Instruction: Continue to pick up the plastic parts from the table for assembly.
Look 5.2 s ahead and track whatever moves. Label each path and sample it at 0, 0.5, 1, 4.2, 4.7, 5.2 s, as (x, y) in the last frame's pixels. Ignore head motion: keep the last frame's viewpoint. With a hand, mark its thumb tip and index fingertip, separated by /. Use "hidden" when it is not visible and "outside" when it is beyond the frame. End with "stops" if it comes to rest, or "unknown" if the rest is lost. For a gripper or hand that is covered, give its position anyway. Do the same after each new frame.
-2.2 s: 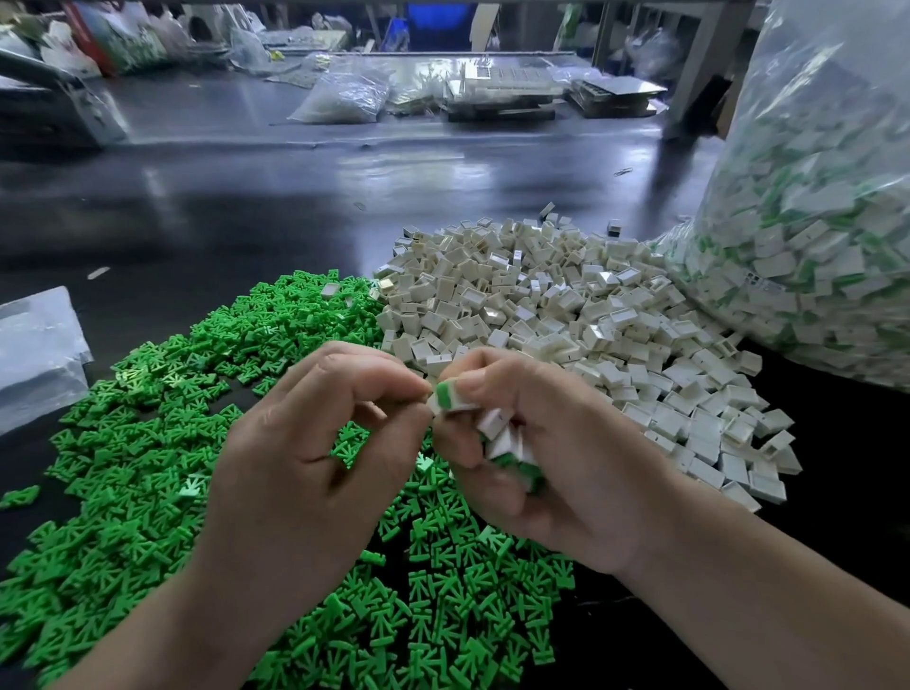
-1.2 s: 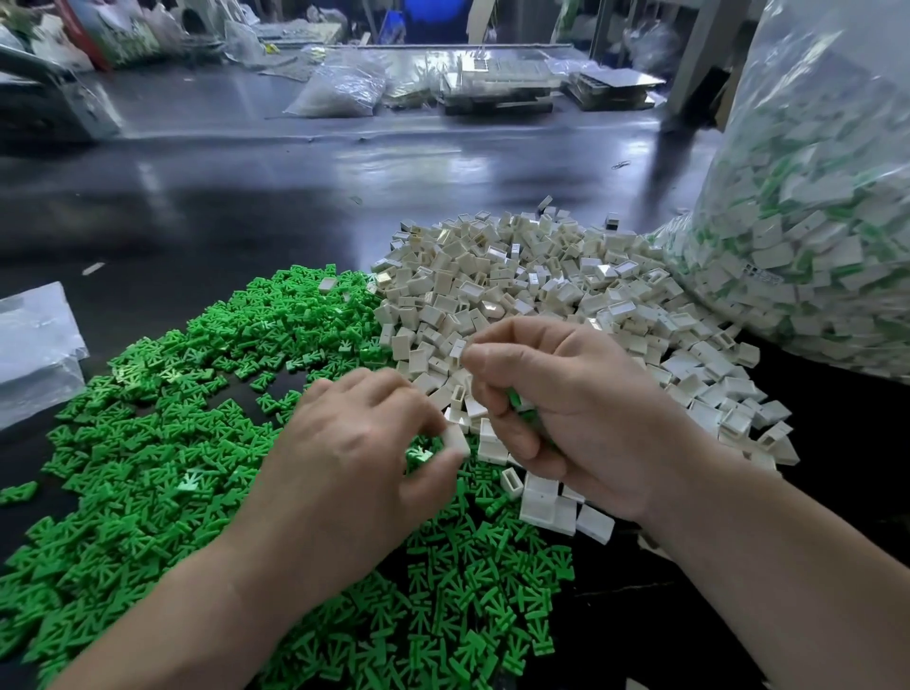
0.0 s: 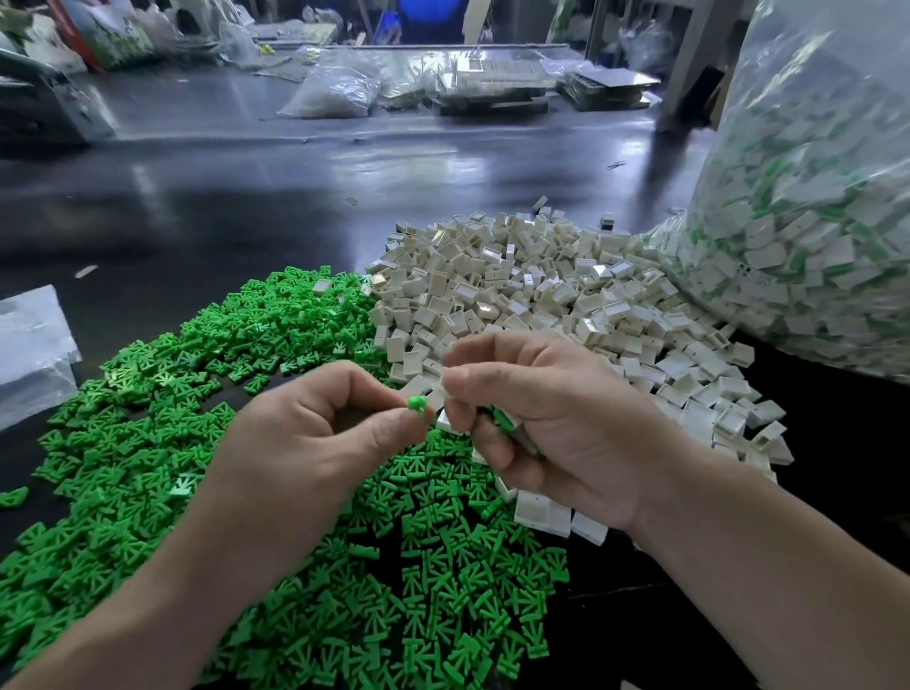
handful of assembled white and green parts: (509, 425) (489, 456) hidden hidden hidden (481, 442)
white plastic housing: (446, 387) (421, 401) (418, 391) (315, 475) (371, 428) (425, 384)
green plastic clip: (417, 405) (402, 388) (411, 394) hidden hidden (412, 383)
left hand: (444, 431)/(415, 415) (382, 383)/(396, 375) (392, 391)/(407, 384) unknown
right hand: (437, 389)/(442, 374) (419, 401)/(404, 420) (417, 395)/(416, 426) (322, 473)/(319, 516) (328, 478)/(300, 469) (424, 370)/(439, 419)

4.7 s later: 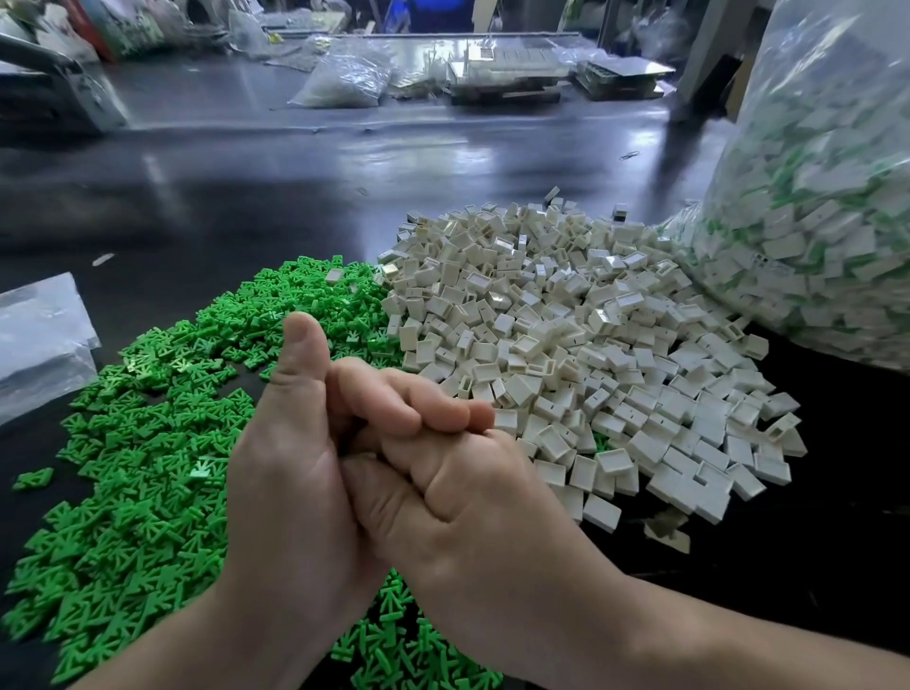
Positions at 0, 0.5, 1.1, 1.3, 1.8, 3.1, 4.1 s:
handful of assembled white and green parts: hidden (500, 427) (578, 375) (571, 365) (557, 381) (523, 406) (509, 426)
white plastic housing: (392, 411) (445, 369) (552, 343) hidden hidden hidden hidden
green plastic clip: hidden (433, 367) (526, 344) hidden hidden hidden hidden
white plastic housing: hidden hidden hidden hidden hidden (478, 345) (447, 372)
left hand: (324, 350)/(432, 447) (423, 373)/(448, 351) (470, 423)/(470, 345) (465, 448)/(467, 387) (466, 437)/(465, 422) (429, 500)/(409, 429) (395, 380)/(400, 356)
right hand: (349, 460)/(321, 451) (444, 356)/(460, 403) (543, 294)/(517, 294) (516, 301)/(527, 305) (491, 325)/(506, 335) (458, 366)/(459, 354) (447, 381)/(442, 385)

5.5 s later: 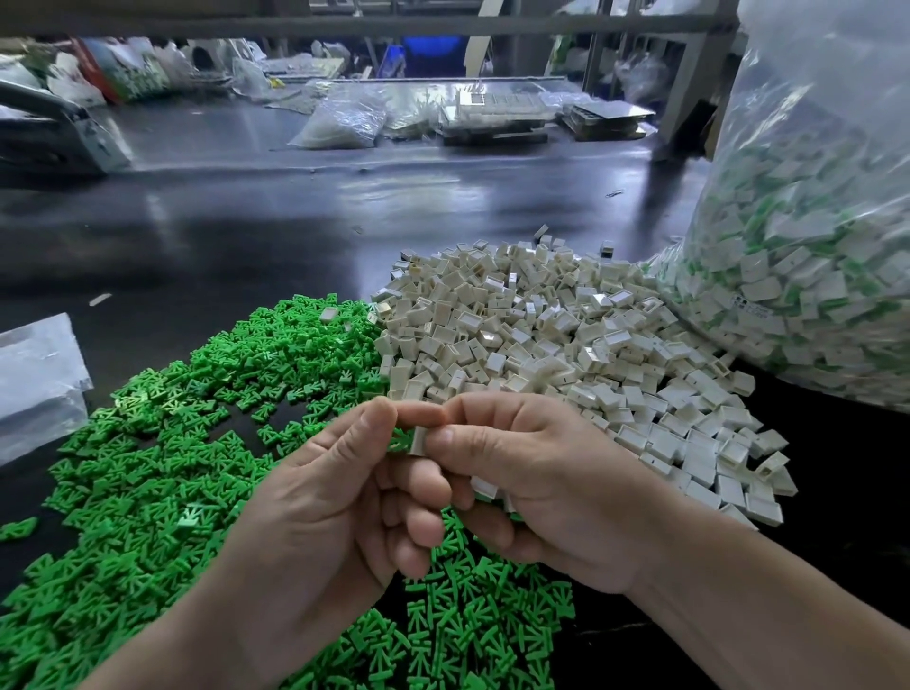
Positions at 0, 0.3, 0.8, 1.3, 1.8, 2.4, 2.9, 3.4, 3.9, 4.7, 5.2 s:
handful of assembled white and green parts: (491, 491) (489, 490) (486, 488) (486, 492) (549, 413) (513, 464) (502, 499) (510, 469) (505, 471) (510, 473) (485, 511)
white plastic housing: (419, 441) (417, 441) (405, 423) (412, 427) (517, 390) hidden hidden hidden hidden hidden hidden
white plastic housing: hidden hidden hidden hidden hidden (441, 418) (445, 428) (450, 437) (447, 433) (468, 428) (420, 444)
green plastic clip: hidden hidden hidden hidden hidden hidden hidden hidden (392, 426) (410, 428) (422, 430)
left hand: (387, 419)/(440, 444) (399, 436)/(436, 420) (392, 418)/(432, 397) (408, 423)/(437, 407) (405, 429)/(412, 389) (434, 444)/(443, 408) (442, 447)/(451, 427) (439, 505)/(426, 485) (369, 410)/(388, 435) (394, 411)/(386, 412) (406, 432)/(412, 436)
right hand: (427, 441)/(433, 464) (419, 437)/(415, 455) (412, 417)/(411, 453) (417, 424)/(408, 466) (510, 354)/(486, 338) (434, 426)/(439, 411) (416, 431)/(426, 468) (443, 429)/(437, 428) (440, 448)/(442, 448) (455, 438)/(439, 430) (411, 435)/(410, 467)

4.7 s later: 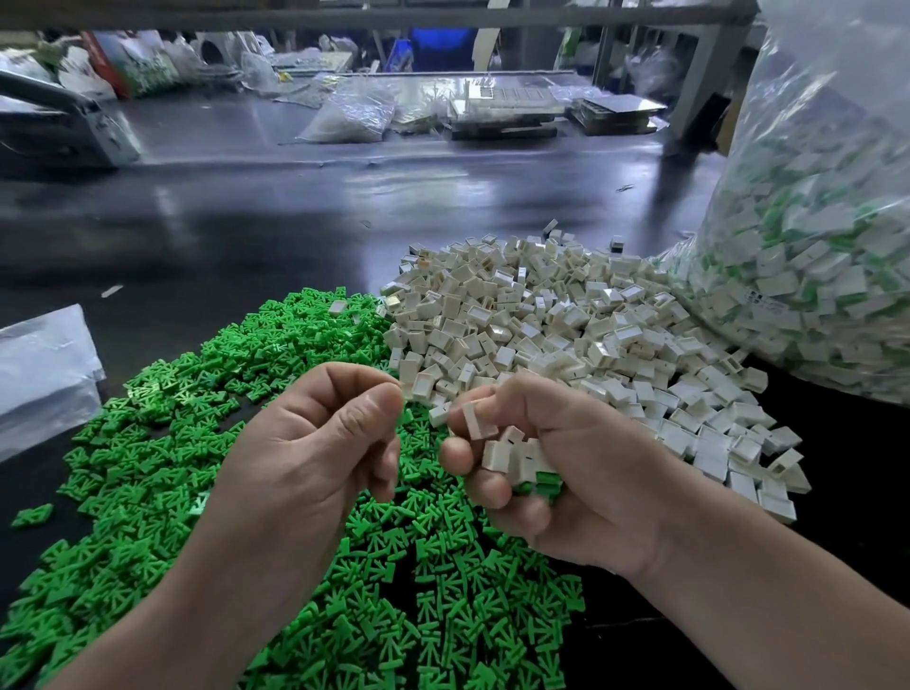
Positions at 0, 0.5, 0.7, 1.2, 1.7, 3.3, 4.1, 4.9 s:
handful of assembled white and green parts: (522, 465) (497, 503) (498, 494) (492, 524) (501, 515) (422, 599) (410, 594) (509, 483)
white plastic housing: (479, 420) (431, 435) (429, 431) (434, 468) (440, 446) hidden hidden (455, 427)
green plastic clip: (421, 420) (434, 421) (431, 417) (429, 460) (442, 437) hidden hidden (435, 424)
left hand: (407, 402)/(398, 403) (418, 423)/(424, 428) (411, 417)/(427, 437) (427, 437)/(425, 465) (425, 431)/(426, 456) (354, 381)/(467, 464) (322, 365)/(436, 463) unknown
right hand: (467, 430)/(450, 421) (423, 426)/(421, 458) (430, 424)/(428, 451) (420, 470)/(436, 494) (426, 449)/(439, 476) (348, 497)/(333, 538) (339, 497)/(340, 555) (430, 405)/(423, 439)

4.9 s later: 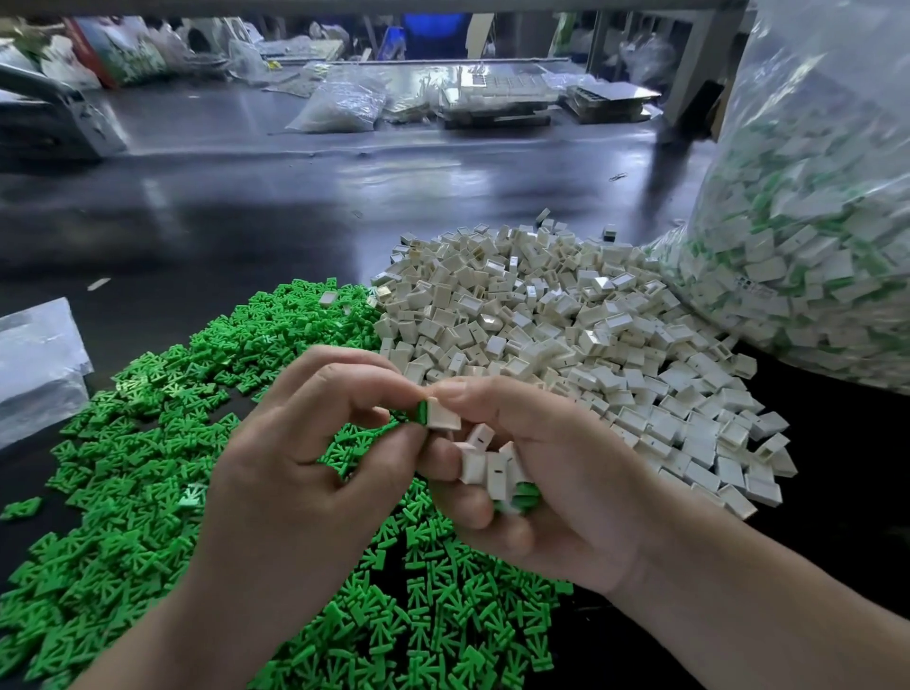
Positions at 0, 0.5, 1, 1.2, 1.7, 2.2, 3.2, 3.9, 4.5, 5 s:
handful of assembled white and green parts: (496, 469) (559, 382) (545, 404) (539, 412) (506, 460) (527, 423) (503, 467) (508, 470) (508, 477) (501, 481)
white plastic housing: hidden hidden (443, 412) (442, 436) (423, 404) (471, 364) (429, 406) (429, 411) (425, 424) (429, 416)
right hand: (418, 393)/(410, 427) (508, 331)/(507, 322) (487, 347)/(498, 349) (472, 354)/(490, 359) (417, 401)/(419, 416) (471, 379)/(481, 380) (420, 408)/(428, 422) (435, 414)/(400, 430) (424, 420)/(413, 433) (421, 426)/(406, 439)

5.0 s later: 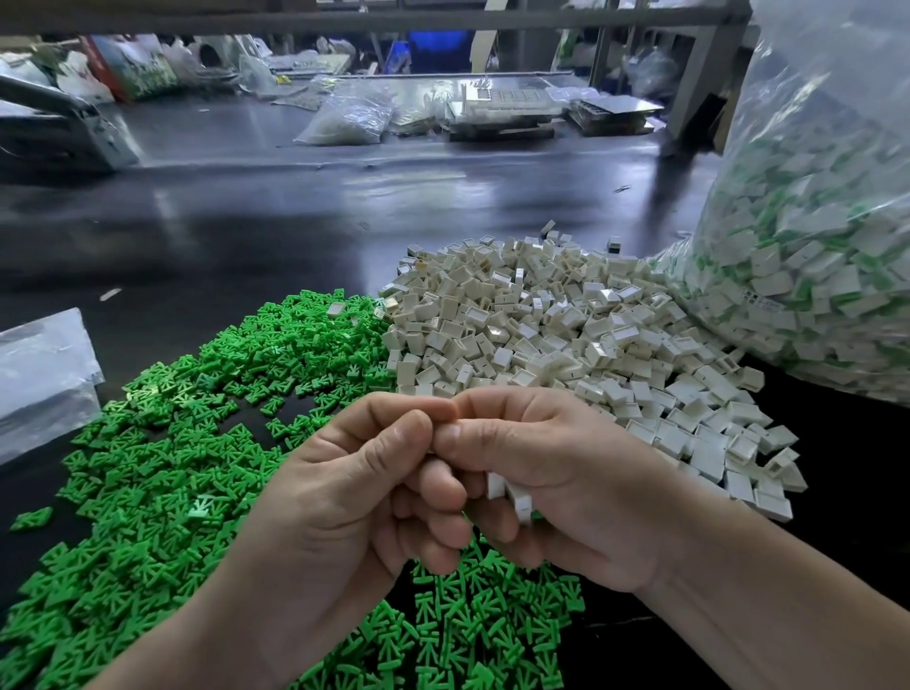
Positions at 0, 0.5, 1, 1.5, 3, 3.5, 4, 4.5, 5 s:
handful of assembled white and green parts: (512, 495) (512, 480) (543, 424) (537, 433) (522, 460) (529, 449) (508, 463) (496, 472) (484, 481)
white plastic housing: hidden hidden hidden hidden (436, 421) (467, 394) (444, 403) (438, 406) (428, 416)
left hand: (439, 444)/(451, 416) (424, 425)/(422, 419) (433, 468)/(445, 430) (434, 459)/(437, 406) (460, 438)/(457, 410) (419, 452)/(421, 450) (403, 408)/(406, 406) (404, 412)/(413, 417) (407, 419)/(426, 434)
right hand: (432, 439)/(417, 453) (443, 419)/(454, 443) (481, 367)/(489, 372) (476, 379)/(481, 389) (451, 406)/(453, 421) (466, 396)/(469, 404) (439, 402)/(461, 427) (441, 403)/(439, 427) (431, 411)/(430, 439)

